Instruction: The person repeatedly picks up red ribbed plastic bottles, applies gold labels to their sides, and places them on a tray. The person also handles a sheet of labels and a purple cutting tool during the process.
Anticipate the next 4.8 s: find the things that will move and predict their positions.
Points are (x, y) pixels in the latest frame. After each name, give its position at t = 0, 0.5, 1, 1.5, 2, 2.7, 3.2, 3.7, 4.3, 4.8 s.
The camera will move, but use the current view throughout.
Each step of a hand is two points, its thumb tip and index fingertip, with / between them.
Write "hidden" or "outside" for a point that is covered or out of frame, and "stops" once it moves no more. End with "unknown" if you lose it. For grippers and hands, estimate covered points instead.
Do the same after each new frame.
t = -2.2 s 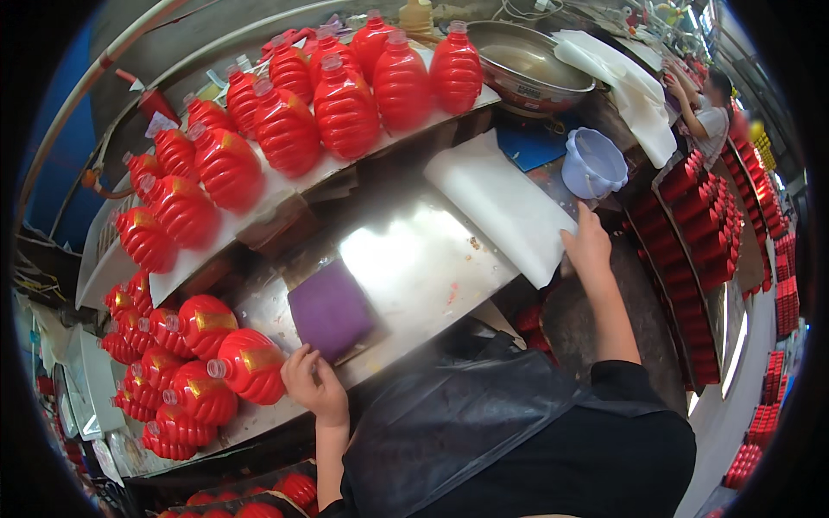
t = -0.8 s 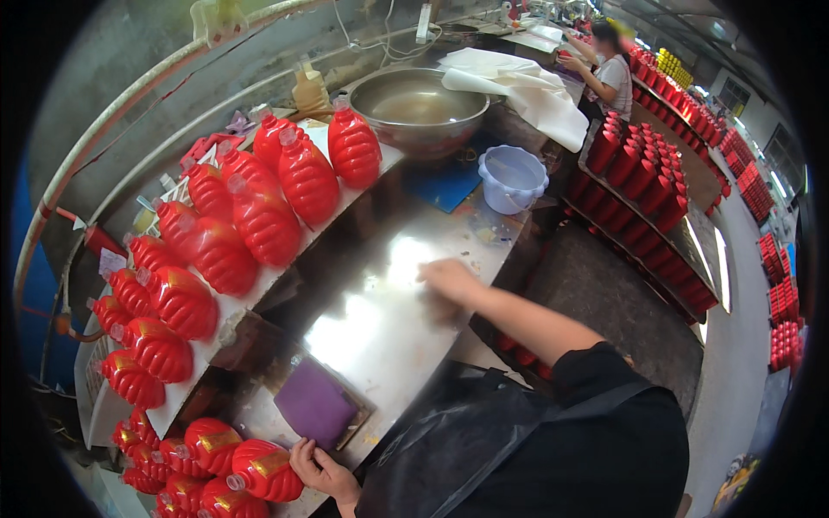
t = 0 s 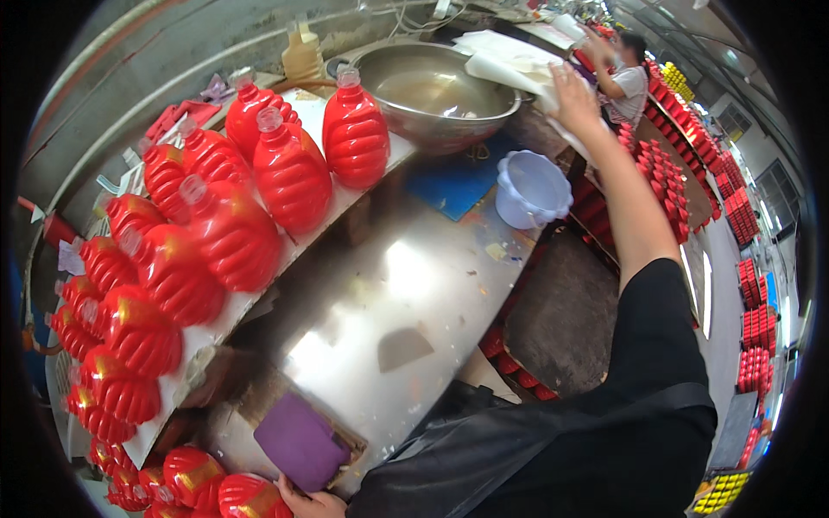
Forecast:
white cloth sheet: (525, 75) (545, 84) (528, 86) (523, 77) (515, 64) stops
left hand: (301, 480)/(283, 472) (296, 495)/(275, 498) outside/(310, 504) (338, 511)/(315, 485) (354, 504)/(349, 494) (56, 395)/(63, 391) (96, 362)/(102, 355) (114, 378)/(116, 374) (117, 398)/(120, 394) (114, 400)/(114, 395)
right hand: (549, 110)/(550, 63) (547, 67)/(546, 41) (514, 116)/(508, 113) (535, 107)/(528, 98) (306, 314)/(272, 289) (323, 316)/(287, 285) (331, 328)/(286, 289) (331, 332)/(290, 296) (319, 336)/(286, 305) (322, 336)/(288, 305)

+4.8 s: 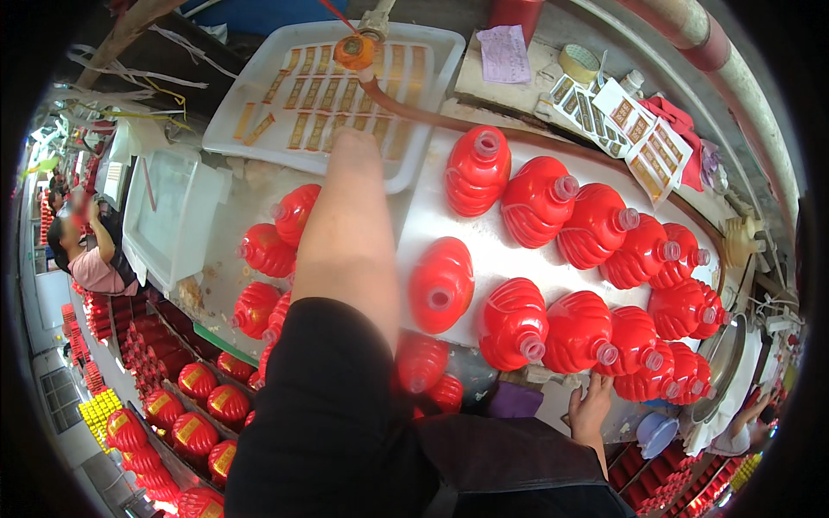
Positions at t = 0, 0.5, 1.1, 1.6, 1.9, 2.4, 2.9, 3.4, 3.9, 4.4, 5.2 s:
sheet of gold labels: (350, 98) (354, 89) (357, 84) (355, 86) (353, 86) (352, 92) (321, 120) (285, 129) (207, 126) (465, 355) (627, 475)
left hand: (365, 166)/(364, 155) (374, 159)/(363, 152) (369, 141)/(367, 135) (367, 135)/(364, 129) (372, 141)/(362, 134) (375, 129)/(355, 130) (306, 103)/(309, 100) (238, 134)/(231, 121) (82, 150)/(84, 127) unknown
right hand: (581, 390)/(595, 364) (580, 390)/(593, 372) (579, 391)/(593, 373) (579, 388)/(591, 379) (580, 386)/(592, 375) (582, 385)/(595, 364) (582, 381)/(598, 359) (581, 375)/(601, 347) (572, 370)/(600, 344) (572, 406)/(533, 381) (596, 460)/(607, 444)

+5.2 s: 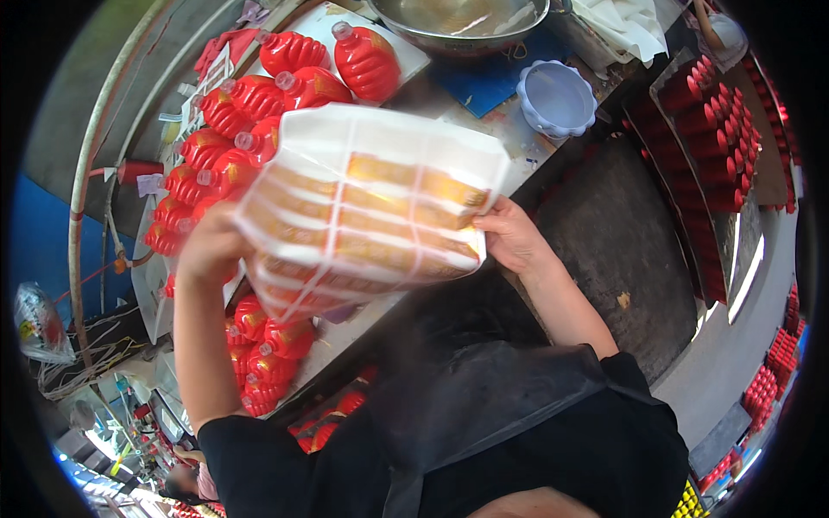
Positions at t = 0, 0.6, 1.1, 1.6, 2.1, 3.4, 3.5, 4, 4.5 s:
sheet of gold labels: (369, 207) (425, 191) (426, 193) (421, 191) (429, 183) (429, 188) (425, 193) (416, 210) (412, 194)
left hand: (247, 247)/(270, 226) (369, 230)/(344, 220) (404, 271)/(380, 272) (400, 254)/(391, 258) (387, 237)/(390, 242) (373, 228)/(371, 225) (365, 235)/(360, 226) (363, 263)/(357, 252) (372, 250)/(364, 239)
right hand: (473, 221)/(460, 195) (522, 189)/(516, 185) (522, 181)/(517, 170) (502, 168)/(497, 174) (483, 179)/(484, 182) (499, 159)/(496, 160) (501, 162)/(497, 162) (527, 185)/(521, 175) (501, 206)/(497, 190)

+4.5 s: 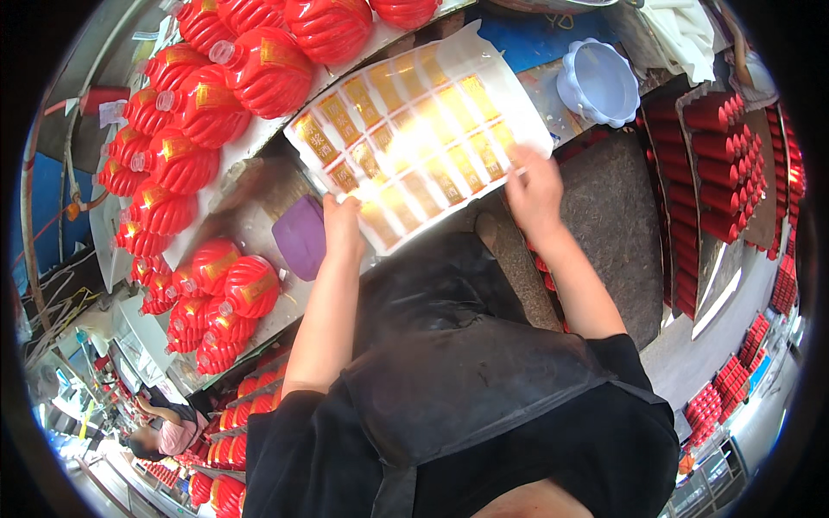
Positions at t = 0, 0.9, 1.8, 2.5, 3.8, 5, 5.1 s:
small brown scraper: hidden hidden (330, 216) (367, 209) hidden hidden hidden
loose gold label: hidden hidden (112, 242) (112, 242) (131, 214) (234, 231) (289, 206)
left hand: (355, 198)/(348, 184) (345, 180)/(348, 163) (148, 334)/(140, 325) (118, 232)/(120, 231) (132, 190)/(135, 193) (243, 222)/(247, 209) (286, 205)/(288, 192)
right hand: (512, 175)/(512, 157) (434, 208)/(426, 188) (321, 215)/(310, 204) (334, 214)/(338, 194) (320, 224)/(324, 199) (280, 226)/(279, 224) (328, 206)/(328, 211)

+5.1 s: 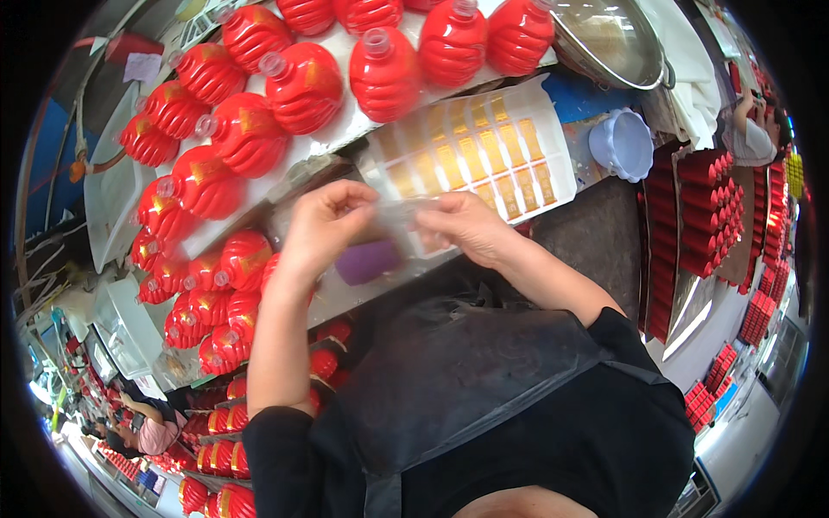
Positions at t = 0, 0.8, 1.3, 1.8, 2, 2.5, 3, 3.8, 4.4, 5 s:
loose gold label: (399, 214) (545, 141) (547, 142) (552, 145) (549, 143) (543, 138) (551, 141) stops
loose gold label: hidden hidden hidden hidden hidden hidden (514, 197) (548, 169) (551, 194) (554, 179)
left hand: (373, 209)/(375, 197) (454, 200)/(454, 198) (481, 198)/(481, 196) (485, 223)/(485, 223) (479, 223)/(481, 222) (480, 213)/(481, 212) (497, 151)/(503, 146) (512, 155)/(514, 147) (517, 209)/(522, 202) (542, 214)/(553, 197)
right hand: (416, 218)/(408, 222) (559, 167)/(551, 151) (554, 170)/(549, 157) (553, 144)/(543, 153) (546, 147)/(542, 148) (557, 163)/(551, 149) (526, 201)/(512, 195) (566, 194)/(561, 173) (564, 194)/(560, 193) (570, 185)/(565, 174)

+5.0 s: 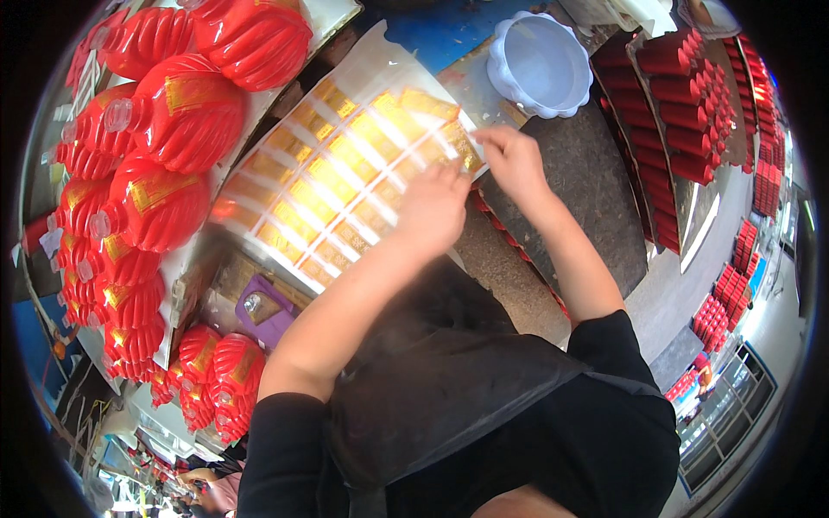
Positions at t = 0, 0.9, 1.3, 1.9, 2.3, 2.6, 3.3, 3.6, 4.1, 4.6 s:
loose gold label: hidden hidden hidden (107, 374) (107, 374) hidden hidden hidden hidden (111, 352)
loose gold label: hidden hidden hidden hidden (111, 360) (111, 360) (116, 347) (114, 359) (116, 360) (100, 382)
left hand: (456, 199)/(466, 170) (452, 200)/(453, 162) (397, 248)/(398, 219) (151, 434)/(146, 430) (111, 393)/(108, 390) (109, 351)/(105, 345) (116, 333)/(120, 331) (118, 350)/(120, 350) (115, 349)/(117, 346) (101, 362)/(96, 355)
right hand: (486, 144)/(476, 132) (457, 135)/(443, 113) (456, 136)/(444, 114) (330, 225)/(294, 217) (329, 230)/(297, 213) (358, 230)/(328, 208) (393, 215)/(382, 196) (401, 213)/(390, 195) (406, 210)/(402, 197) (414, 209)/(408, 199)

